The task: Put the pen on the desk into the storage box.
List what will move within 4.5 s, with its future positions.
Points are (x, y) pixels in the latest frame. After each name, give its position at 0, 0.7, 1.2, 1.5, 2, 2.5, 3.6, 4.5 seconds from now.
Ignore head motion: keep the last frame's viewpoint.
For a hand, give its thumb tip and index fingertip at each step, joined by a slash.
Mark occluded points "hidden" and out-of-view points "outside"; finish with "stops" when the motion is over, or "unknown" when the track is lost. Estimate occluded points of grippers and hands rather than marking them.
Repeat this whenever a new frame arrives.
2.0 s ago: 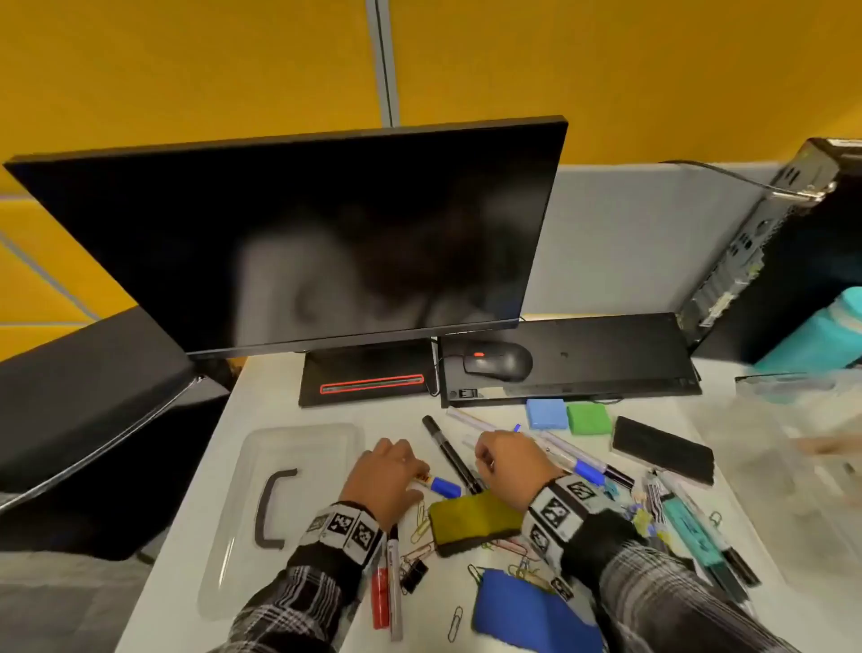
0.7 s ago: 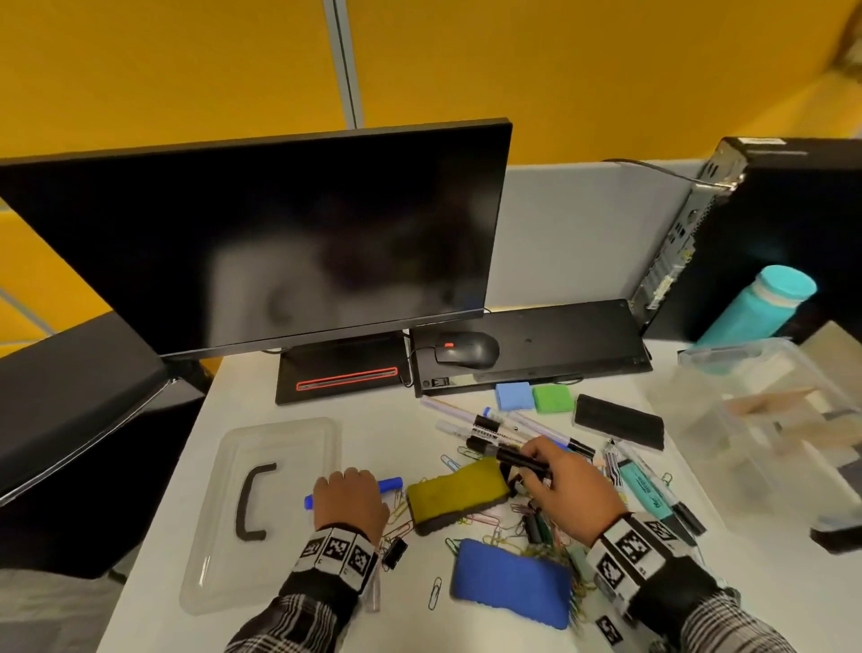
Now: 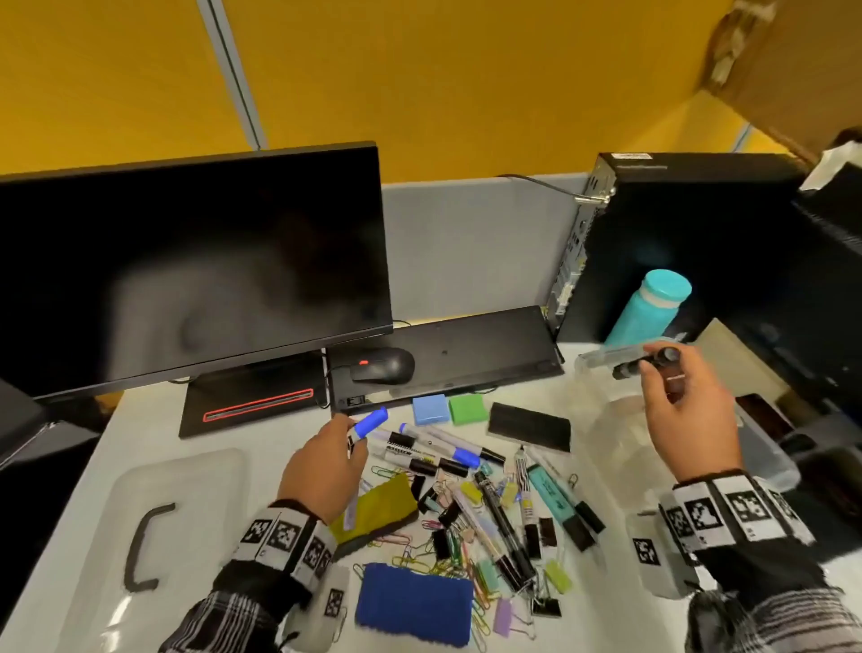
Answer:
blue-capped marker: (361, 434) (458, 424) (648, 344) (667, 369) hidden hidden (595, 404) (595, 404)
black marker: (644, 364) hidden hidden hidden hidden hidden (602, 392) (602, 392)
red marker and black-capped marker bunch: (265, 582) (265, 582) (265, 582) (265, 582) (265, 582) hidden (330, 426) (339, 444)
bunch of white pens: (407, 454) (407, 454) (407, 454) (407, 454) (407, 454) (407, 454) (401, 433) (411, 393)
left hand: (362, 432)/(358, 427) (472, 432)/(462, 419) (616, 368)/(634, 343) (647, 369)/(649, 368) (624, 375)/(642, 356) (319, 476)/(318, 456) (329, 439)/(347, 415) (336, 447)/(355, 422)
right hand: (646, 365)/(647, 348) (684, 421)/(683, 394) (706, 425)/(729, 403) (703, 421)/(727, 395) (701, 420)/(725, 394) (575, 431)/(560, 410) (432, 435)/(438, 428) (439, 401)/(442, 390)

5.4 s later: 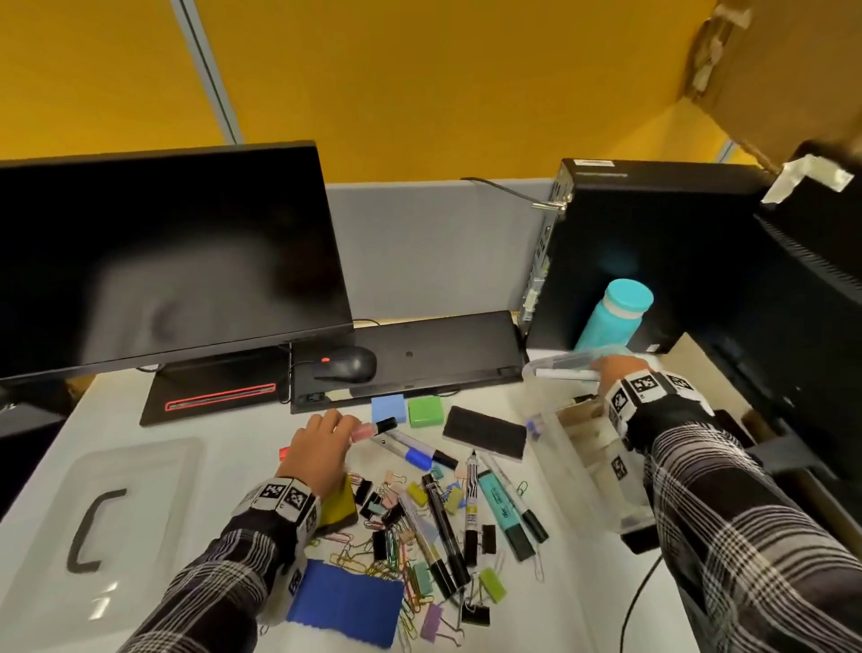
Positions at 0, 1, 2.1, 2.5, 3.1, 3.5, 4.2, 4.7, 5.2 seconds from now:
red marker and black-capped marker bunch: (347, 436) (559, 389) (574, 403) (574, 403) (574, 403) hidden hidden hidden hidden
teal highlighter and white pen bunch: (504, 509) (504, 509) (491, 491) (492, 494) (515, 407) (564, 365) (566, 395) stops
bunch of black-capped markers: (436, 535) (436, 535) (436, 535) (446, 555) (452, 526) (431, 485) (437, 467) (552, 376) (604, 383)
left hand: (348, 443)/(359, 416) (541, 396)/(546, 375) (452, 486)/(454, 483) (427, 535)/(458, 510) (411, 549)/(436, 526) (409, 488)/(427, 469) (418, 474)/(434, 450) (549, 382)/(541, 373) (595, 383)/(593, 369)
right hand: (597, 386)/(592, 366) (638, 432)/(666, 406) (503, 468)/(508, 470) (501, 510)/(510, 484) (502, 428)/(510, 416) (593, 377)/(576, 359) (606, 391)/(581, 365) (638, 425)/(664, 404) (634, 427)/(666, 404)

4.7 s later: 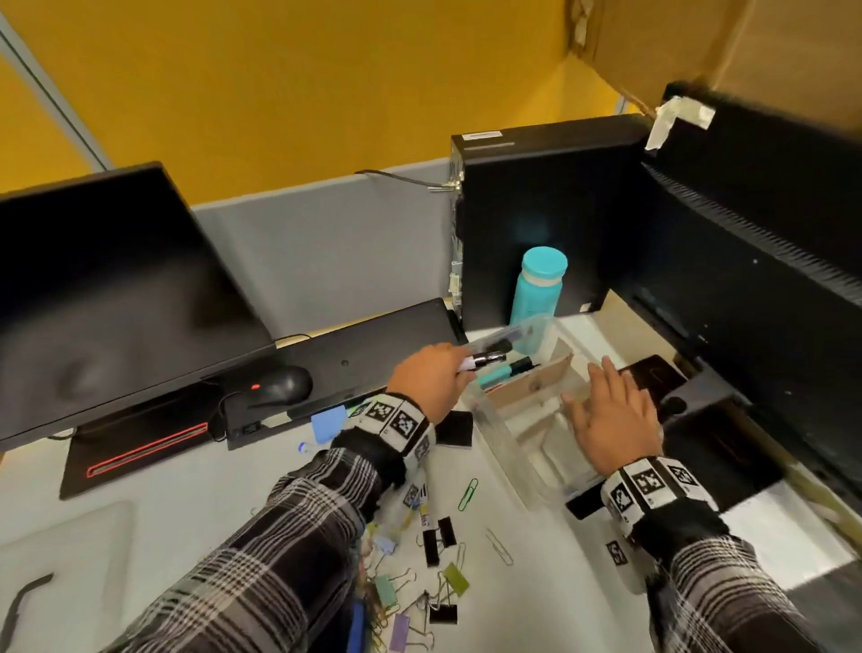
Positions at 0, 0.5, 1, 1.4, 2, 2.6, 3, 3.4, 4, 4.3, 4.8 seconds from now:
bunch of black-capped markers: (478, 359) (536, 355) (518, 367) stops
black-and-white striped pen: (424, 509) (424, 509) (424, 509) (419, 485) (443, 455) (480, 327) hidden hidden hidden hidden hidden
blue pen and black pen bunch: (329, 458) (329, 458) (348, 462) (360, 464) (360, 463) (300, 399) (341, 429) (352, 411) (521, 366) (523, 364) (532, 364)
left hand: (474, 367)/(468, 359) (526, 356)/(525, 342) (413, 381)/(430, 370) (331, 467)/(354, 438) (340, 463)/(346, 445) (298, 419)/(297, 419) (330, 446)/(333, 446) (341, 429)/(340, 418) (497, 360)/(496, 353) (497, 363)/(500, 360) (510, 371)/(519, 362)
right hand: (567, 391)/(591, 364) (563, 394)/(593, 364) (559, 396)/(594, 361) (408, 473)/(416, 460) (435, 469)/(442, 477) (501, 341)/(496, 329) (522, 373)/(517, 357) (560, 372)/(555, 349) (547, 391)/(581, 355) stops

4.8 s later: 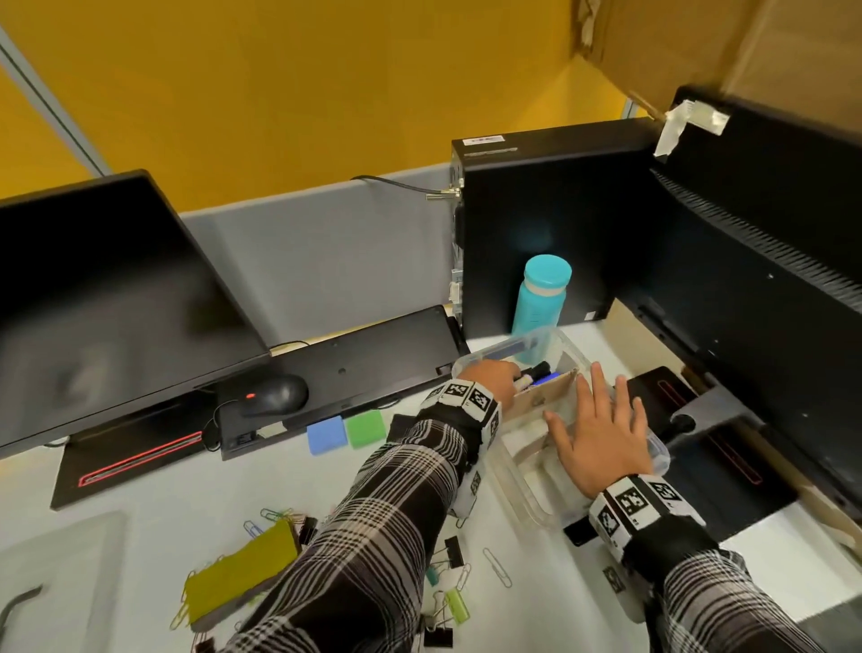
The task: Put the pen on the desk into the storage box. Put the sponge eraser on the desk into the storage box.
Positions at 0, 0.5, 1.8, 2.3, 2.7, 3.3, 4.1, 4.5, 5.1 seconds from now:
blue pen and black pen bunch: (533, 377) (518, 385) stops
yellow sponge eraser: (241, 572) hidden (178, 570) (132, 559) (118, 554) (92, 560) (109, 577) (133, 594) (284, 549)
black and white sponge eraser: (430, 437) (430, 437) (412, 452) (389, 472) (308, 507) (272, 560) (287, 501) (299, 508) (384, 496)
blue sponge eraser: outside outside outside outside outside outside outside outside (330, 651)
left hand: (511, 383)/(520, 373) (387, 409)/(407, 395) (267, 558)/(256, 513) (220, 498)/(241, 512) (210, 491)/(254, 488) (209, 490)/(253, 489) (234, 498)/(256, 487) (275, 505)/(282, 470) outside/(330, 576)
right hand: (549, 408)/(581, 372) (543, 412)/(572, 369) (399, 475)/(420, 440) (364, 486)/(380, 462) (300, 531)/(296, 489) (276, 572)/(250, 542) (273, 511)/(271, 469) (256, 485)/(293, 438) (341, 481)/(366, 441)

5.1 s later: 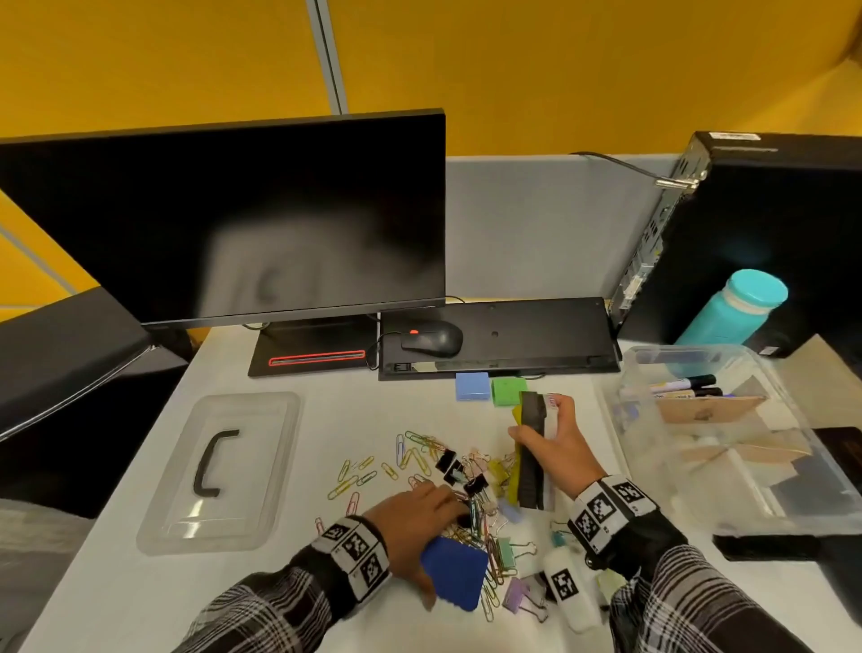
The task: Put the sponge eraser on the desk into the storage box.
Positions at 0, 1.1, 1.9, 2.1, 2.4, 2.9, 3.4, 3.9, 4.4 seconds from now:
yellow sponge eraser: (527, 451) (447, 447) (440, 435) (448, 446) (460, 438) (490, 399) (497, 397) (498, 453) (508, 462)
black and white sponge eraser: (544, 451) (464, 442) (454, 429) (460, 437) (471, 427) (459, 390) (463, 387) hidden hidden
blue sponge eraser: (453, 568) (430, 403) (434, 370) (430, 370) (410, 367) (438, 371) (447, 378) (426, 347) (430, 349)
left hand: (436, 597)/(467, 505) (420, 397)/(448, 393) (422, 375)/(449, 368) (418, 367)/(445, 361) (400, 363)/(426, 354) (435, 366)/(465, 367) (472, 355)/(491, 363) (416, 321)/(451, 334) (421, 324)/(449, 330)
right hand: (510, 425)/(533, 398) (434, 491)/(439, 397) (431, 474)/(429, 385) (440, 484)/(434, 406) (454, 470)/(446, 402) (499, 366)/(481, 334) (513, 359)/(489, 339) (495, 413)/(459, 394) (494, 411)/(458, 410)

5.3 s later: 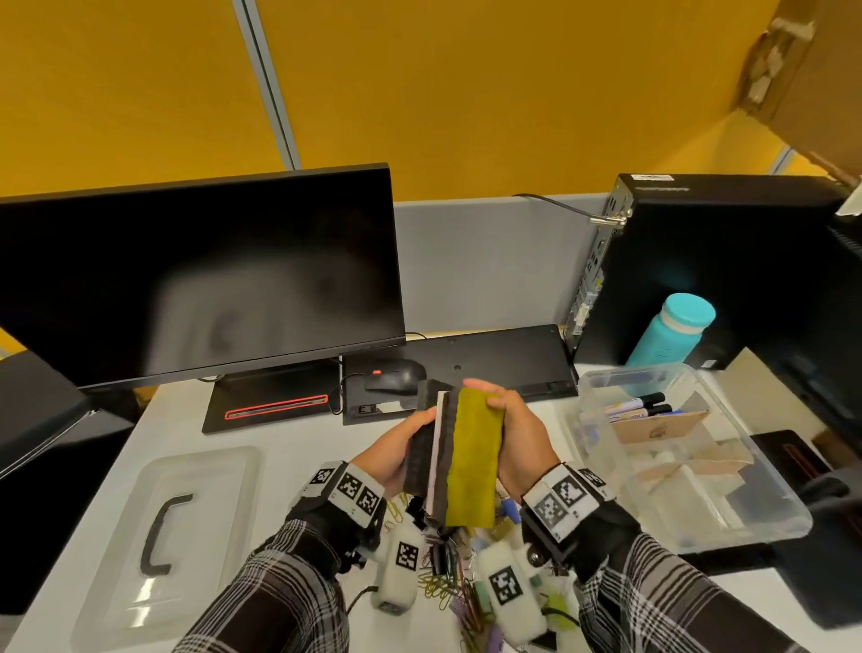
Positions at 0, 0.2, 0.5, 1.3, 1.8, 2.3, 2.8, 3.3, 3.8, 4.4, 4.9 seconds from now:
yellow sponge eraser: (473, 455) (472, 452) (491, 445) hidden hidden (688, 398) (660, 409) (661, 423) (660, 439) hidden hidden
black and white sponge eraser: (439, 452) (441, 446) (458, 435) (559, 391) (621, 364) (690, 420) (666, 431) (665, 440) (665, 454) (657, 448) (655, 451)
blue sponge eraser: (423, 442) (429, 446) (447, 433) (544, 391) (634, 398) (693, 441) (672, 451) (669, 456) (668, 462) hidden hidden
left hand: (438, 407)/(464, 419) (439, 396)/(481, 424) (486, 437)/(494, 422) (506, 352)/(531, 379) (612, 375)/(594, 341) (677, 453)/(669, 391) (654, 463)/(641, 398) (651, 460)/(624, 420) (648, 442)/(623, 454) (653, 451)/(611, 473) (652, 451)/(625, 461)
right hand: (487, 397)/(463, 384) (496, 396)/(471, 381) (508, 387)/(492, 377) (558, 384)/(568, 368) (653, 401)/(642, 354) (717, 451)/(707, 395) (695, 455)/(680, 403) (699, 452)/(679, 409) (693, 432)/(691, 442) (677, 432)/(677, 435) (671, 443)/(667, 446)

